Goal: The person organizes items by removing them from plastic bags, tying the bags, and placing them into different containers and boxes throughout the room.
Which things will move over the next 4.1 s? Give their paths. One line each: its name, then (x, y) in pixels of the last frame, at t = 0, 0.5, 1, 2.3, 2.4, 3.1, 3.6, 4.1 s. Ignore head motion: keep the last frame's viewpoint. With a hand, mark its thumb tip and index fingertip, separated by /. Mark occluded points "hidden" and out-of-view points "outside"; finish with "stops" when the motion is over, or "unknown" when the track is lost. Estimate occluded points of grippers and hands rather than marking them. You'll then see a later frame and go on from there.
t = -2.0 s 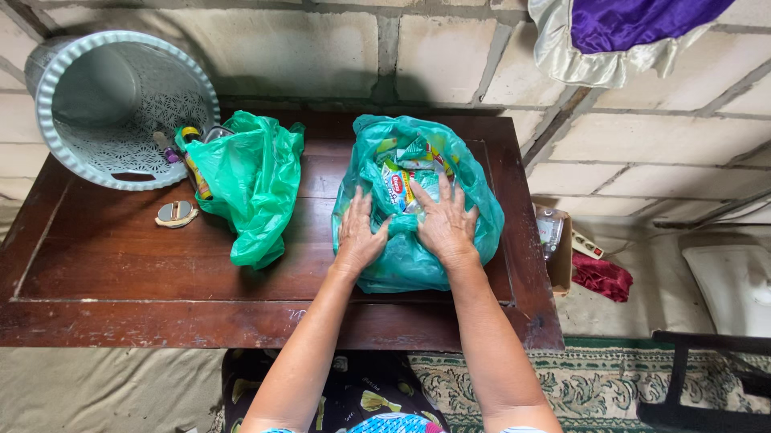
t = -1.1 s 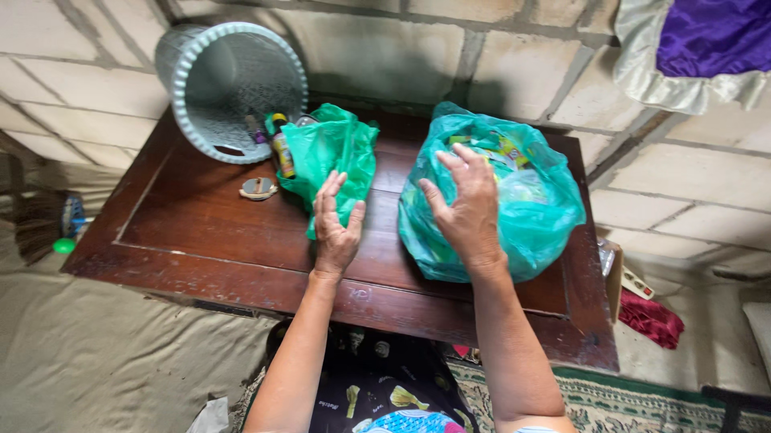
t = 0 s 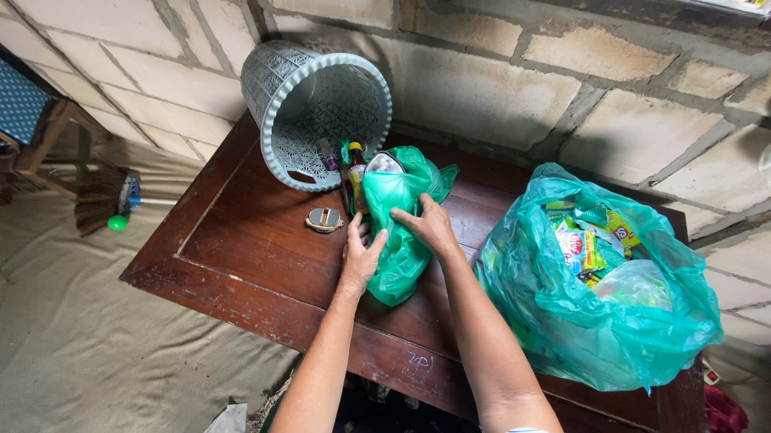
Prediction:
small green plastic bag: (400, 224) (398, 251) (377, 274) (385, 297) (385, 301) (384, 312) (392, 308) (398, 318)
black oval side mirror: (384, 165) (385, 189) (375, 205) (421, 235) (420, 237) (427, 294) (428, 290) (439, 333)
black rounded side mirror: hidden hidden hidden (394, 269) (394, 269) (394, 269) (394, 269) (430, 285)
left hand: (386, 234)/(358, 213) (366, 255)/(353, 222) (351, 268)/(353, 241) (355, 271)/(350, 281) (355, 266)/(348, 285) (346, 292)/(352, 252) (373, 274)/(372, 263) (382, 274)/(375, 255)
right hand: (394, 214)/(419, 207) (405, 239)/(422, 245) (386, 245)/(397, 231) (428, 229)/(438, 223) (429, 226)/(437, 218) (430, 255)/(449, 225) (441, 237)/(447, 238) (431, 257)/(440, 239)

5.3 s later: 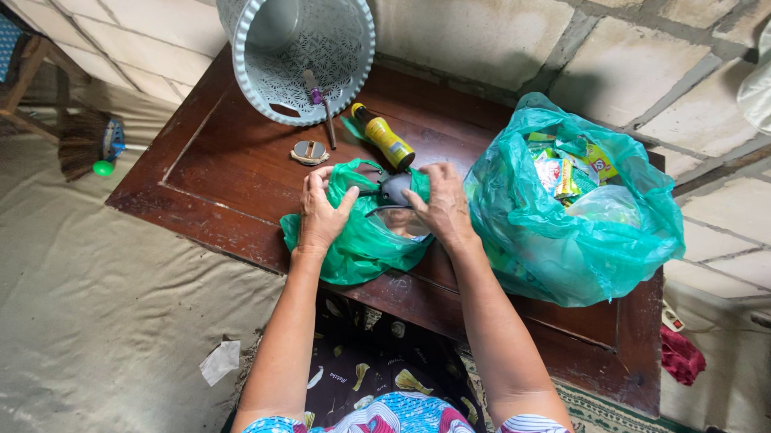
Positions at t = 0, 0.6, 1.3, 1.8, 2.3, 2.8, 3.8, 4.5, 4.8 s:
small green plastic bag: (359, 231) (382, 207) (371, 213) (367, 212) (358, 210) (354, 209) (348, 215) (358, 219) (378, 196)
black oval side mirror: (400, 224) (400, 224) (403, 231) (395, 228) (368, 230) (383, 240) stops
black rounded side mirror: (399, 188) (406, 184) (406, 184) (406, 184) (406, 184) (393, 181) (391, 182) (392, 210) (392, 210)
left hand: (357, 190)/(331, 169) (333, 196)/(326, 184) (341, 217)/(349, 195) (341, 220)/(341, 175) (331, 221)/(327, 169) (326, 211)/(325, 165) (358, 197)/(358, 179) (345, 205)/(345, 194) (318, 175)/(316, 174)
right hand: (407, 193)/(421, 171) (477, 164)/(480, 167) (406, 233)/(417, 186) (409, 216)/(411, 197) (404, 236)/(379, 211) (402, 205)/(406, 181) (420, 215)/(412, 169) (424, 195)/(429, 187) (450, 152)/(453, 150)

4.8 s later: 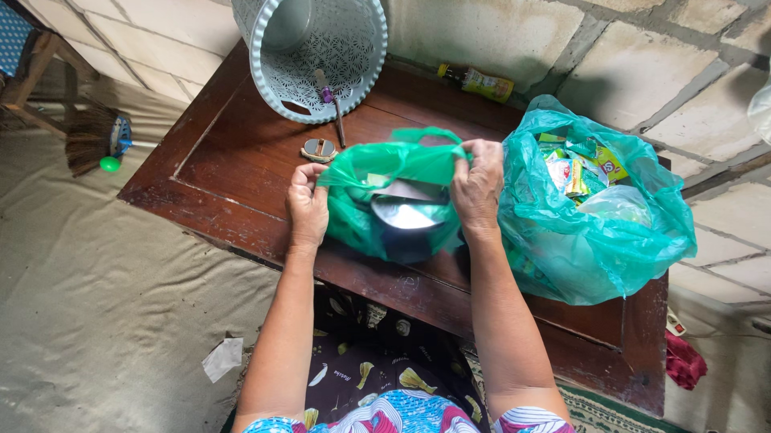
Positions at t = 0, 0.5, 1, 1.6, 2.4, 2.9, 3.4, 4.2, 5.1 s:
small green plastic bag: (388, 195) (391, 185) (384, 191) (390, 215) (396, 225) (389, 231) (388, 236) (391, 230) (379, 214)
black rounded side mirror: (410, 209) (410, 209) (444, 184) (428, 245) stops
left hand: (329, 173)/(327, 172) (375, 211)/(356, 214) (326, 181)/(343, 178) (339, 199)/(330, 183) (365, 219)/(363, 211) (360, 221)/(346, 213) (366, 235)/(370, 225) (355, 214)/(350, 212) (350, 208)/(344, 208)
right hand: (461, 154)/(464, 151) (419, 217)/(460, 144) (444, 193)/(465, 154) (462, 190)/(467, 191) (423, 200)/(440, 181) (409, 204)/(415, 181) (412, 219)/(423, 181) (451, 204)/(450, 201) (432, 191)/(429, 170)

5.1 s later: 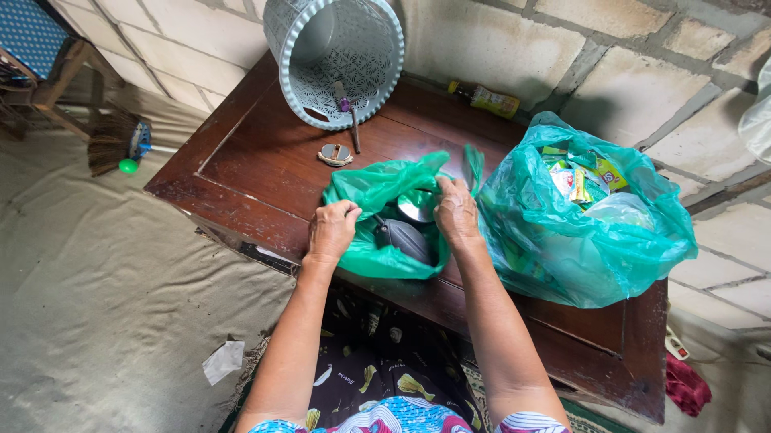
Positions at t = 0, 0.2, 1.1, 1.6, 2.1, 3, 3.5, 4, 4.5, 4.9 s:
small green plastic bag: (388, 216) (388, 223) (388, 220) (388, 220) (388, 220) (388, 220) (401, 230) (396, 234) (397, 198) (413, 219)
small oval metal piece: (335, 154) (335, 154) (335, 156) (343, 164) (347, 173) (380, 155) hidden hidden hidden hidden
thin bent metal rod: (355, 130) (355, 130) (355, 130) (358, 140) (360, 157) (402, 121) (423, 202) hidden hidden hidden
left hand: (360, 209)/(354, 209) (342, 200)/(341, 199) (327, 170)/(316, 157) (335, 173)/(325, 165) (344, 184)/(332, 167) (366, 169)/(363, 161) (382, 210)/(382, 201) (357, 199)/(372, 197) (352, 139)/(359, 129) (392, 115)/(389, 103)
right hand: (439, 197)/(437, 177) (441, 200)/(437, 181) (356, 168)/(364, 149) (359, 161)/(368, 159) (366, 180)/(374, 184) (409, 155)/(414, 154) (438, 227)/(445, 223) (453, 220)/(473, 213) (445, 190)/(457, 187) (446, 153)/(468, 133)

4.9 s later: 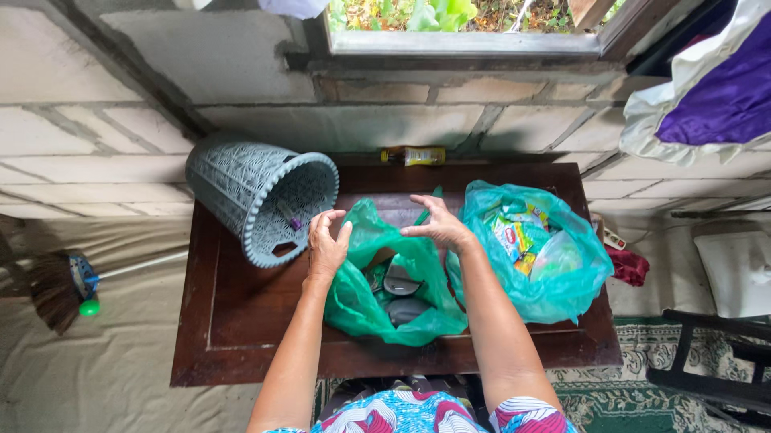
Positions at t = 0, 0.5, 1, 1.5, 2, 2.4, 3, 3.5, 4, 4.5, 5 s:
small green plastic bag: (388, 279) (388, 279) (388, 279) (388, 279) (388, 279) (388, 279) (380, 289) (376, 287) (385, 281) (385, 285) (381, 296)
brown bottle with yellow label: (414, 156) (414, 156) (414, 160) (408, 167) (404, 211) (414, 261) (388, 279) (370, 290) stops
left hand: (349, 224)/(341, 214) (379, 174)/(364, 165) (389, 169)/(374, 161) (372, 173)/(363, 168) (363, 213)/(356, 199) (366, 265)/(343, 238) (319, 256)/(323, 250) (320, 265)/(319, 267) (325, 268)/(314, 251) (316, 254)/(314, 259) (314, 249)/(300, 239)
right hand: (406, 234)/(414, 199) (430, 172)/(451, 164) (430, 172)/(440, 167) (432, 164)/(441, 168) (437, 211)/(441, 200) (445, 254)/(452, 240) (407, 288)/(418, 266) (409, 308)/(405, 267) (463, 242)/(461, 236) (447, 252)/(441, 230) (367, 233)/(376, 207)

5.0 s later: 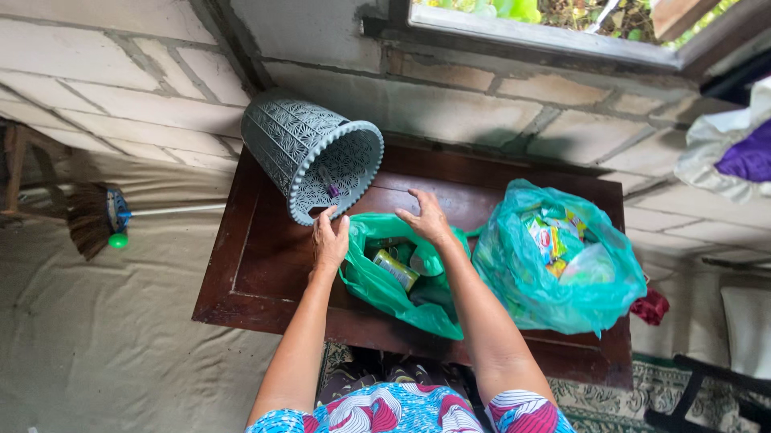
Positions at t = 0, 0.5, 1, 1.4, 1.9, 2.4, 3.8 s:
gray-blue plastic wastebasket: (313, 159) (313, 159) (313, 159) (299, 165) (312, 163) (338, 146) (340, 142)
small clear vial with purple cap: (330, 186) (330, 186) (334, 199) (333, 201) (341, 201) (348, 181) hidden
left hand: (346, 219)/(334, 207) (343, 204)/(331, 190) (340, 203)/(335, 199) (339, 215)/(335, 212) (342, 217)/(337, 212) (345, 201)/(342, 197) (380, 259)/(384, 247)
right hand: (399, 213)/(412, 190) (378, 187)/(384, 174) (374, 189)/(373, 181) (369, 189)/(374, 174) (377, 177)/(380, 175) (405, 162)/(403, 167) (415, 255)/(416, 247)

